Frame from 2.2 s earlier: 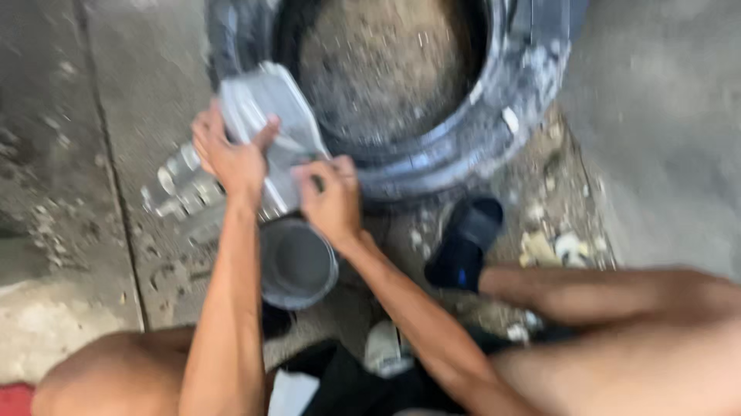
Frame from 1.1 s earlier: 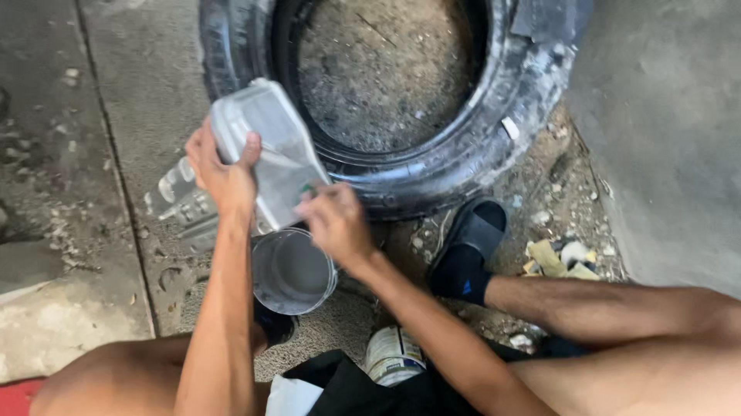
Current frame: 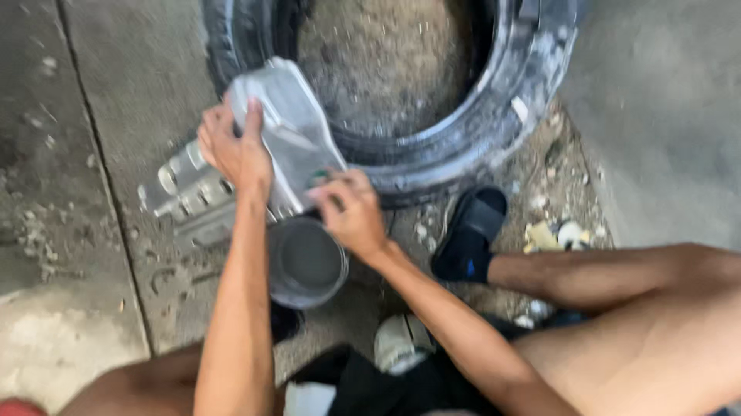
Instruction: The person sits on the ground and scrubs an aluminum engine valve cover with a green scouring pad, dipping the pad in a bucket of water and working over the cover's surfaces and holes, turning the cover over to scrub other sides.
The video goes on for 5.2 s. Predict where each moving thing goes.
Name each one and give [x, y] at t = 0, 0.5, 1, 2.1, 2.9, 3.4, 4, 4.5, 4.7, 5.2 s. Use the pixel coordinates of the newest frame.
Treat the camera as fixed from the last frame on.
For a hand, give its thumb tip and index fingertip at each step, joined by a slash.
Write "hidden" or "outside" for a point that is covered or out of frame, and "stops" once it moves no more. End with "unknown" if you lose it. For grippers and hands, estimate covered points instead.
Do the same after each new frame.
green scouring pad: [321, 181] [321, 191] [308, 175] [352, 170] [308, 103] [303, 90] [299, 75] [321, 106] [306, 82] [304, 78]
left hand: [260, 97]/[238, 90] [255, 90]/[237, 97] [240, 90]/[246, 93] [261, 89]/[242, 87] [274, 106]/[248, 97] [268, 103]/[250, 98] [272, 102]/[253, 96] [269, 98]/[251, 92] [266, 95]/[246, 89] [265, 93]/[244, 89]
right hand: [305, 186]/[308, 183] [306, 185]/[306, 179] [299, 180]/[304, 170] [331, 165]/[336, 160] [275, 77]/[285, 71] [285, 79]/[293, 76] [285, 73]/[295, 73] [288, 79]/[299, 82] [286, 77]/[294, 76] [281, 73]/[289, 71]

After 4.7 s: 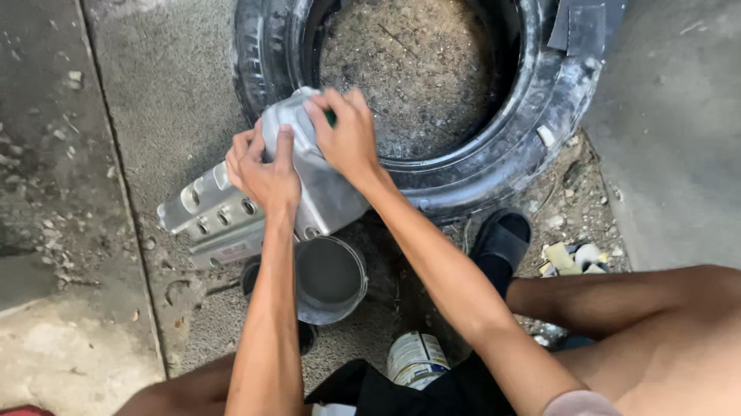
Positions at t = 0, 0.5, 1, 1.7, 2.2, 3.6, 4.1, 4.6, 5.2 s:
aluminum engine valve cover: [271, 185] [270, 184] [268, 184] [263, 185] [258, 184] [252, 179] stops
green scouring pad: [330, 117] [328, 112] [314, 112] [321, 131] [301, 99] [329, 92] [330, 97] [327, 98] [328, 108]
left hand: [289, 127]/[268, 119] [288, 125]/[266, 119] [284, 127]/[265, 120] [291, 129]/[269, 118] [292, 116]/[266, 110] [295, 93]/[270, 89] [291, 89]/[271, 85] [293, 93]/[269, 89] [293, 105]/[267, 101]
right hand: [311, 112]/[319, 110] [306, 107]/[314, 105] [296, 114]/[304, 112] [289, 109]/[298, 110] [315, 115]/[306, 94] [311, 88]/[316, 81] [316, 101]/[329, 91] [322, 100]/[329, 72] [329, 118]/[325, 91]

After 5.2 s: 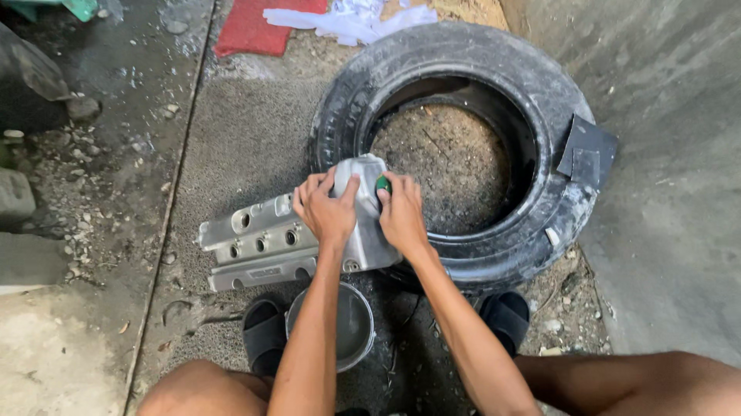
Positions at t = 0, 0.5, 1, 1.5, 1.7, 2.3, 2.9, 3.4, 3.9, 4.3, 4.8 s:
green scouring pad: [383, 185] [382, 208] [383, 225] [389, 218] [383, 211] [382, 219] [391, 224] [395, 208] [398, 212] [408, 218] [419, 220]
left hand: [359, 176]/[337, 168] [356, 181]/[335, 173] [358, 184]/[340, 177] [362, 173]/[339, 166] [362, 171]/[339, 164] [366, 176]/[343, 167] [367, 177]/[346, 169] [369, 176]/[350, 171] [368, 169]/[354, 164] stops
right hand: [382, 193]/[384, 172] [388, 218]/[381, 192] [388, 241]/[384, 215] [388, 231]/[380, 204] [377, 223]/[378, 199] [381, 229]/[385, 206] [386, 230]/[396, 211] [396, 223]/[394, 196] [407, 224]/[381, 199] [418, 233]/[395, 206] [430, 234]/[405, 208]

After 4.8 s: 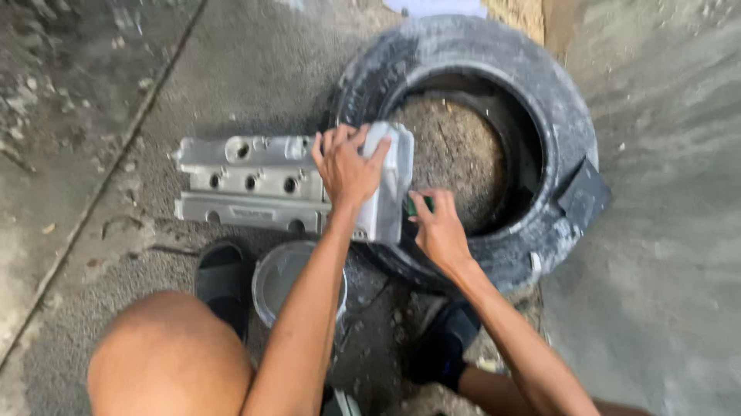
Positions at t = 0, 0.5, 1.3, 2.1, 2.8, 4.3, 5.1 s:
green scouring pad: [417, 205] [404, 216] [387, 190] [383, 212] [376, 177] [399, 121] [376, 216]
left hand: [391, 140]/[369, 128] [391, 141]/[370, 129] [366, 141]/[367, 136] [365, 142]/[369, 132] [360, 144]/[368, 137] [360, 148]/[361, 143] [363, 152]/[366, 144]
right hand: [421, 222]/[409, 189] [402, 220]/[407, 198] [383, 202]/[391, 177] [382, 223]/[387, 196] [372, 187]/[381, 162] [387, 128]/[394, 107] [386, 232]/[377, 206]

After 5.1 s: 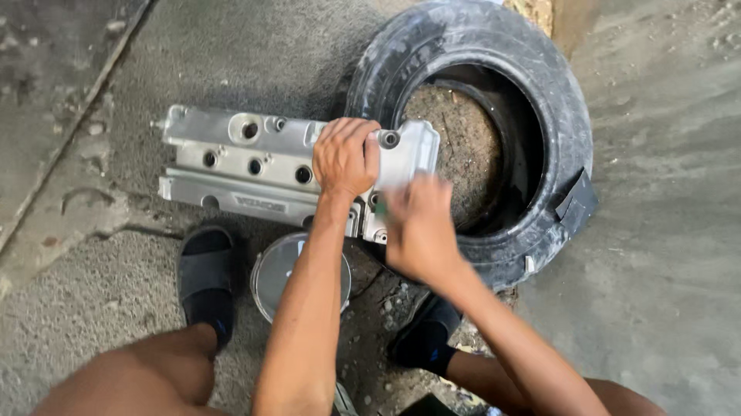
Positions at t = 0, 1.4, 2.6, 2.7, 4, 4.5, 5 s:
aluminum engine valve cover: [299, 173] [302, 170] [301, 173] [300, 172] [310, 171] [320, 176] [316, 178]
green scouring pad: [383, 207] [371, 239] [382, 199] [385, 232] [393, 193] [395, 163] [396, 140]
left hand: [373, 136]/[375, 127] [373, 131]/[375, 123] [369, 134]/[371, 125] [365, 134]/[369, 125] [340, 135]/[349, 126] [332, 138]/[336, 130] [328, 142]/[334, 131]
right hand: [391, 224]/[386, 196] [375, 239]/[380, 217] [394, 217]/[392, 187] [389, 240]/[379, 212] [388, 203]/[403, 175] [384, 173]/[403, 149] [381, 139]/[399, 124]

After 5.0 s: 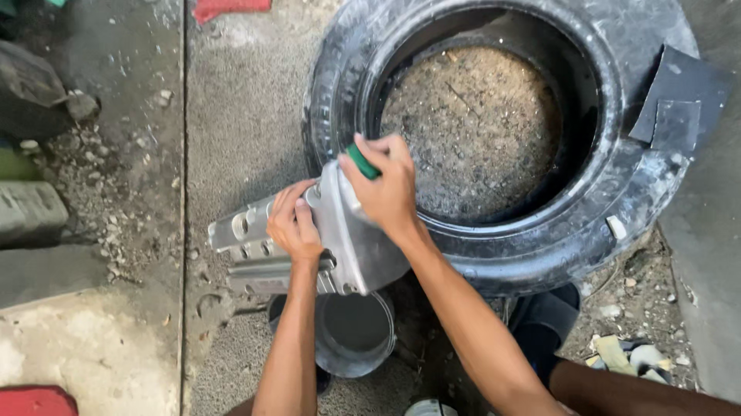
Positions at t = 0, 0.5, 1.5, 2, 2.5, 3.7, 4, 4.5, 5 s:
green scouring pad: [362, 162] [360, 171] [390, 136] [396, 140] [405, 158] [387, 159] [389, 135] [407, 149] [409, 168]
left hand: [302, 200]/[310, 182] [305, 199]/[312, 183] [312, 191]/[318, 175] [320, 187]/[325, 174] [328, 182]/[332, 170] [335, 173]/[336, 161] [339, 170]/[340, 159] [344, 165]/[341, 151] [339, 163]/[339, 150]
right hand: [346, 170]/[357, 145] [345, 175]/[355, 151] [368, 139]/[367, 122] [400, 143]/[403, 137] [404, 172]/[414, 162] [409, 180]/[383, 160] [397, 148]/[388, 140] [391, 148]/[392, 137] [393, 163]/[406, 153]

